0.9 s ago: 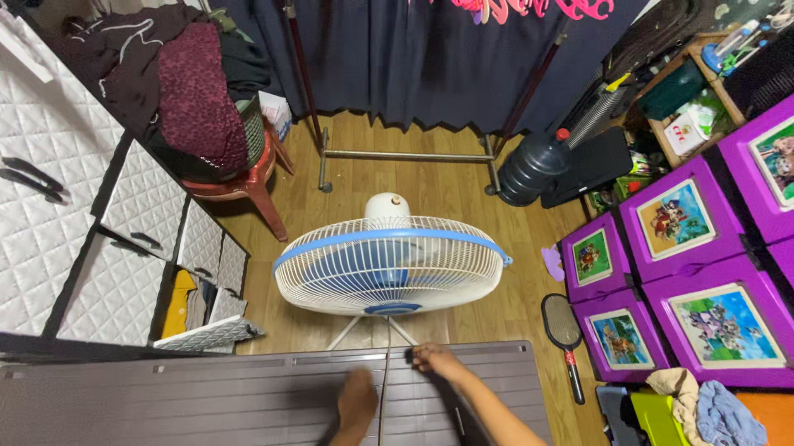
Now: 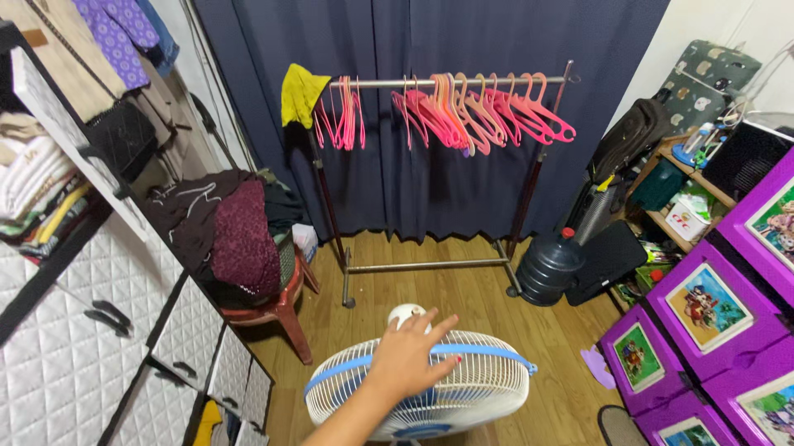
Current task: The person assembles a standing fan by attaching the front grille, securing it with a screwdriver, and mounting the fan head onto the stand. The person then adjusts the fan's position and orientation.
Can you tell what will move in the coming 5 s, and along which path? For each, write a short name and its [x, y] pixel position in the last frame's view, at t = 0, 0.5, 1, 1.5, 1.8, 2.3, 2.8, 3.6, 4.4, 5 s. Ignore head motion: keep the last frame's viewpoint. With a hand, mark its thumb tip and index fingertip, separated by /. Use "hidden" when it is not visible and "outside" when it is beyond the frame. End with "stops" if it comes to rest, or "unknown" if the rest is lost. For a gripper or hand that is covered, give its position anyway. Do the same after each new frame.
white and blue standing fan: [418, 387] [414, 382] [414, 383] [415, 386] [415, 389] [417, 393] [406, 402] [409, 390] [413, 377] [412, 363]
grey fan power cord: hidden hidden hidden [628, 338] [633, 309] [518, 279] [411, 306] hidden hidden hidden
left hand: [456, 360]/[452, 317] [447, 365]/[438, 333] [445, 370]/[437, 338] [447, 370]/[437, 336] [444, 374]/[435, 342] [442, 358]/[436, 336] [401, 334]/[415, 343] [329, 358]/[338, 364] [353, 380]/[348, 352] [342, 338]/[344, 335]

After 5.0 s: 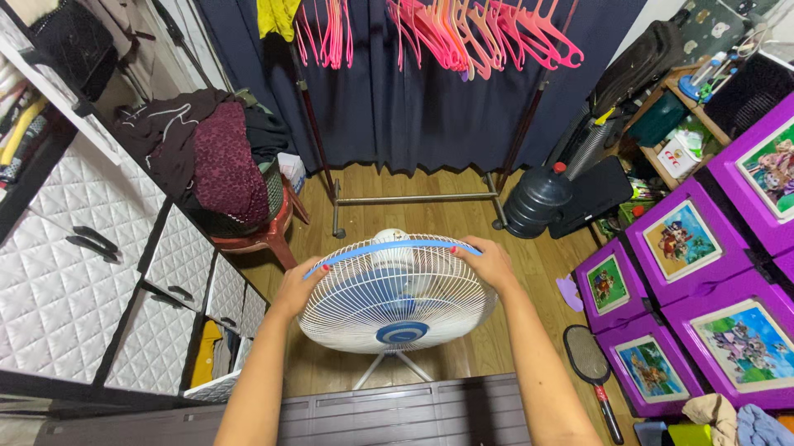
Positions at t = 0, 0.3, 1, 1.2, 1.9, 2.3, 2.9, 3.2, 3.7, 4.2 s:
white and blue standing fan: [395, 291] [392, 288] [391, 287] [391, 289] [394, 297] [402, 293] [403, 303] [406, 309] [407, 313] [405, 316]
left hand: [326, 266]/[328, 264] [319, 252]/[326, 257] [313, 251]/[322, 251] [316, 260]/[317, 248] [365, 276]/[351, 243] [388, 285]/[375, 246] [393, 295]/[378, 262] [386, 300]/[368, 262] [384, 304]/[369, 268] [381, 303]/[368, 269]
right hand: [452, 250]/[457, 247] [445, 238]/[451, 241] [440, 246]/[451, 244] [444, 257]/[452, 250] [455, 276]/[466, 248] [431, 283]/[446, 244] [424, 291]/[433, 262] [435, 294]/[448, 261] [438, 296]/[445, 270] [437, 296]/[443, 269]

